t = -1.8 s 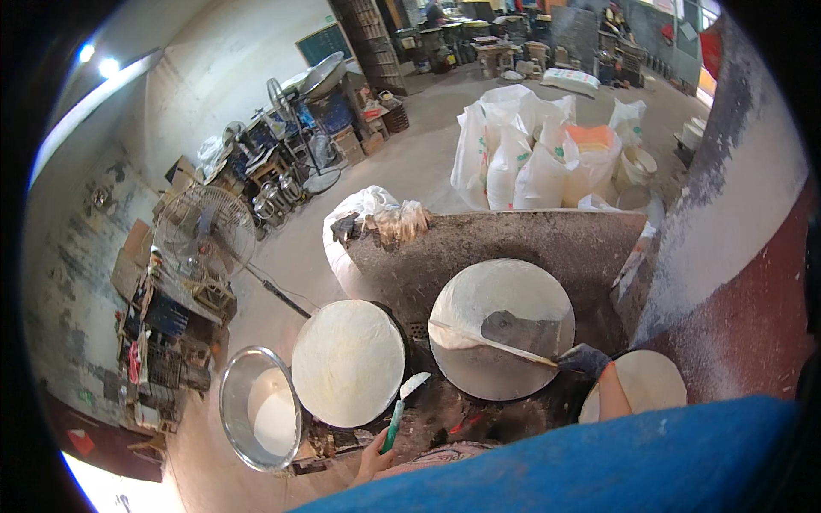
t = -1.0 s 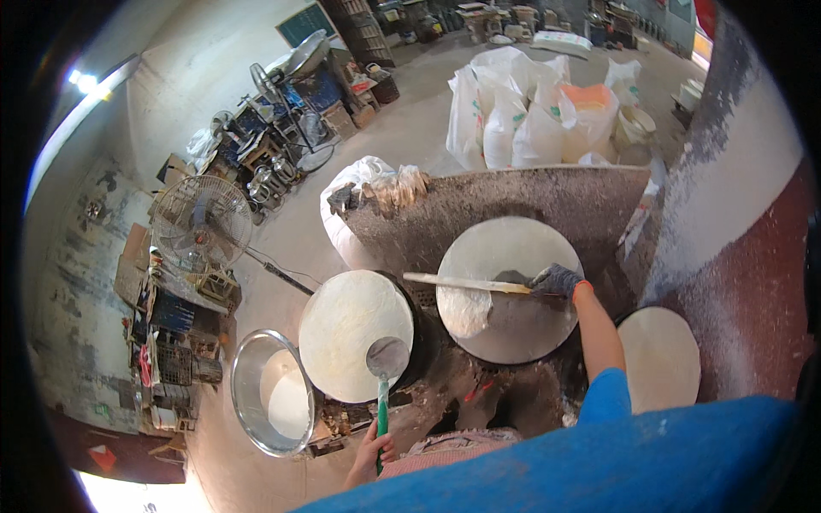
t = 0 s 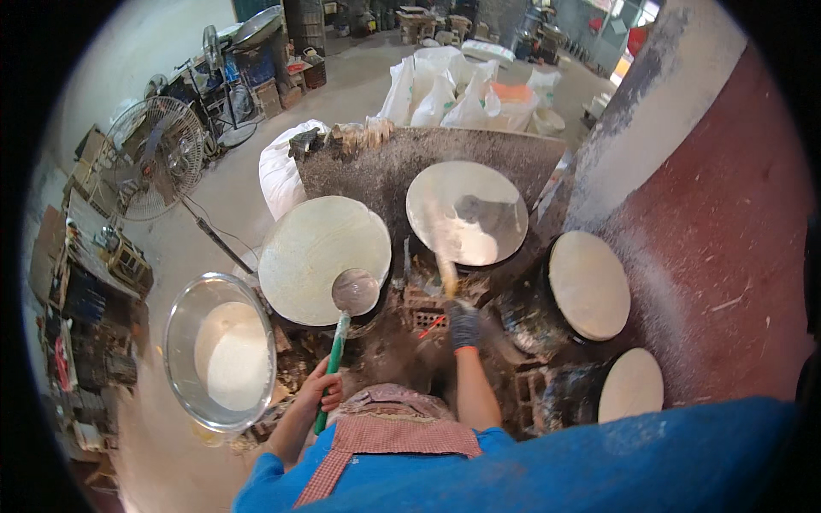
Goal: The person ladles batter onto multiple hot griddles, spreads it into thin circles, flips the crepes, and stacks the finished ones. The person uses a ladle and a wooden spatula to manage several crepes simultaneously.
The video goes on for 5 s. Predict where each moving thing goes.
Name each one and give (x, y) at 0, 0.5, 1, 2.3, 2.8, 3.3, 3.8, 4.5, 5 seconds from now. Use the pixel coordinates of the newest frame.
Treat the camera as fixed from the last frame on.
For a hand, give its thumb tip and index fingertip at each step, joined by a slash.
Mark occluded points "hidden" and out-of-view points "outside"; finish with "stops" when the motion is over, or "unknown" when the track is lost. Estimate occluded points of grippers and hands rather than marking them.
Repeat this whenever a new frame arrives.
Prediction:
metal ladle with green handle: (341, 332) (358, 316) (384, 309) (361, 305) (409, 235) (418, 243) (411, 278) (420, 312) (484, 378)
long wooden spatula: (444, 256) (457, 261) (506, 242) (526, 216) (482, 234) (465, 257) (478, 261) (470, 314) (550, 397)
left hand: (338, 378)/(338, 352) (358, 361)/(355, 340) (379, 347)/(382, 330) (364, 337)/(362, 318) (416, 257)/(408, 253) (420, 258)/(418, 260) (403, 295)/(416, 292) (412, 326)/(418, 325) (474, 388)/(481, 389)
right hand: (466, 312)/(469, 309) (484, 305)/(487, 303) (504, 296)/(504, 295) (527, 261)/(528, 263) (516, 289)/(520, 280) (490, 326)/(491, 312) (500, 315)/(509, 315) (480, 387)/(488, 383) (525, 457)/(528, 456)

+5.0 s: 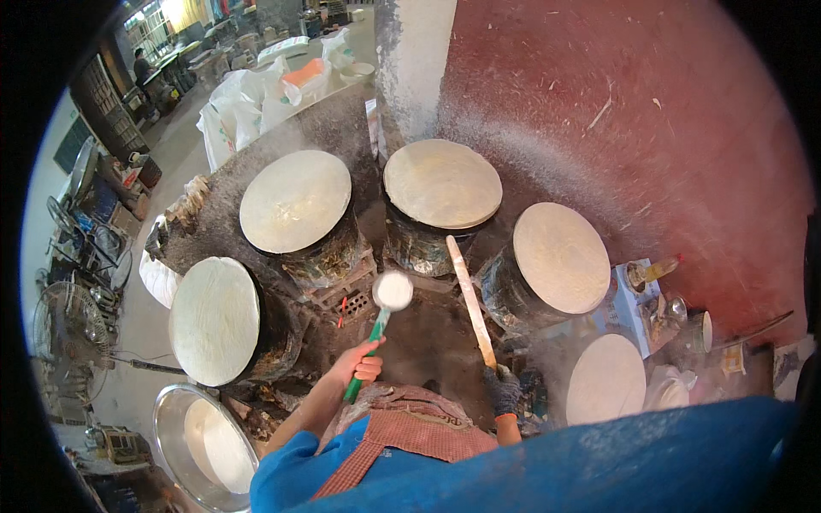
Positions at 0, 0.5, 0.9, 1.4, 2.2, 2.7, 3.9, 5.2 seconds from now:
metal ladle with green handle: (378, 328) (382, 316) (367, 280) (368, 289) (367, 285) (365, 282) (359, 288) (402, 334)
long wooden spatula: (471, 303) (478, 276) (472, 217) (471, 191) (483, 196) (463, 214) (478, 197) (504, 287)
left hand: (375, 343)/(384, 339) (379, 329)/(389, 326) (365, 293)/(370, 292) (364, 303)/(374, 299) (363, 298)/(372, 295) (362, 295)/(369, 293) (356, 302)/(364, 299) (396, 345)/(405, 341)
right hand: (488, 370)/(494, 367) (493, 340)/(497, 338) (492, 267)/(497, 258) (497, 237)/(502, 233) (508, 240)/(511, 234) (493, 255)/(494, 252) (496, 241)/(496, 239) (516, 357)/(521, 350)

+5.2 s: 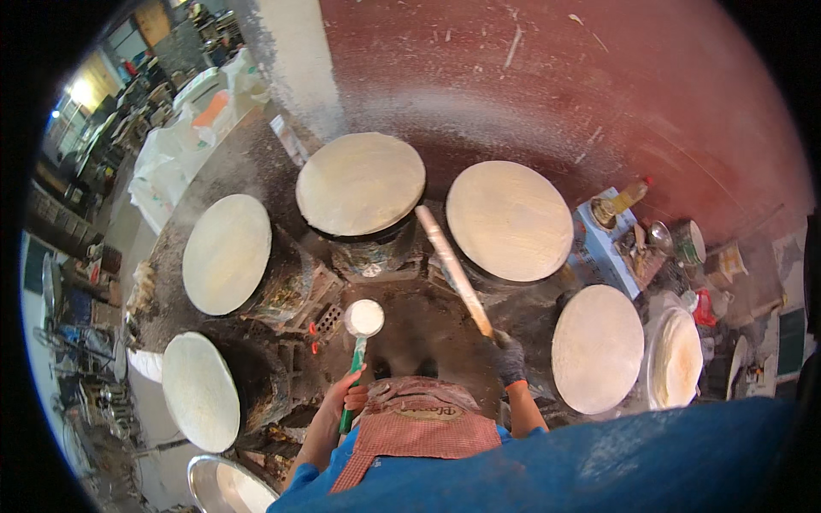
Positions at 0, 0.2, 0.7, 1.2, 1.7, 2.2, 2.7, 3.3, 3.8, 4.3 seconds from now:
metal ladle with green handle: (358, 358) (350, 354) (315, 386) (339, 387) (333, 378) (293, 359) (272, 360) (291, 353) (306, 328) (314, 299)
long wooden spatula: (454, 271) (458, 291) (424, 329) (441, 329) (394, 322) (391, 172) (273, 186) (390, 172) (389, 208) (397, 228)
left hand: (355, 371)/(364, 364) (347, 370)/(358, 362) (317, 405)/(323, 394) (343, 409)/(350, 396) (340, 401)/(344, 387) (297, 382)/(301, 372) (275, 385)/(277, 379) (296, 374)/(296, 369) (310, 345)/(315, 336) (315, 314)/(322, 307)
right hand: (487, 341)/(492, 331) (488, 363)/(493, 353) (468, 329)/(473, 329) (481, 315)/(483, 314) (462, 323)/(460, 319) (394, 241)/(391, 240) (307, 251)/(306, 244) (394, 245)/(393, 243) (421, 262)/(422, 256) (445, 276)/(446, 265)

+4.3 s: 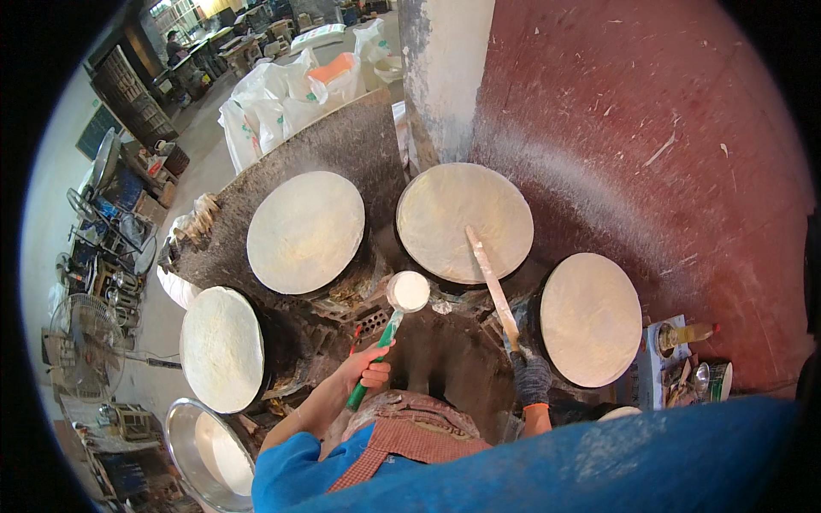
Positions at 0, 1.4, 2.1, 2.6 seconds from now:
metal ladle with green handle: (389, 331) (344, 426) (278, 479) (276, 485)
long wooden spatula: (493, 289) (405, 331) (324, 407) (285, 294)
left hand: (384, 346)/(394, 342) (351, 434)/(352, 439) (286, 486)/(286, 485) (284, 494)/(284, 485)
right hand: (517, 355)/(522, 343) (466, 391)/(474, 377) (387, 431)/(390, 416) (334, 352)/(343, 346)

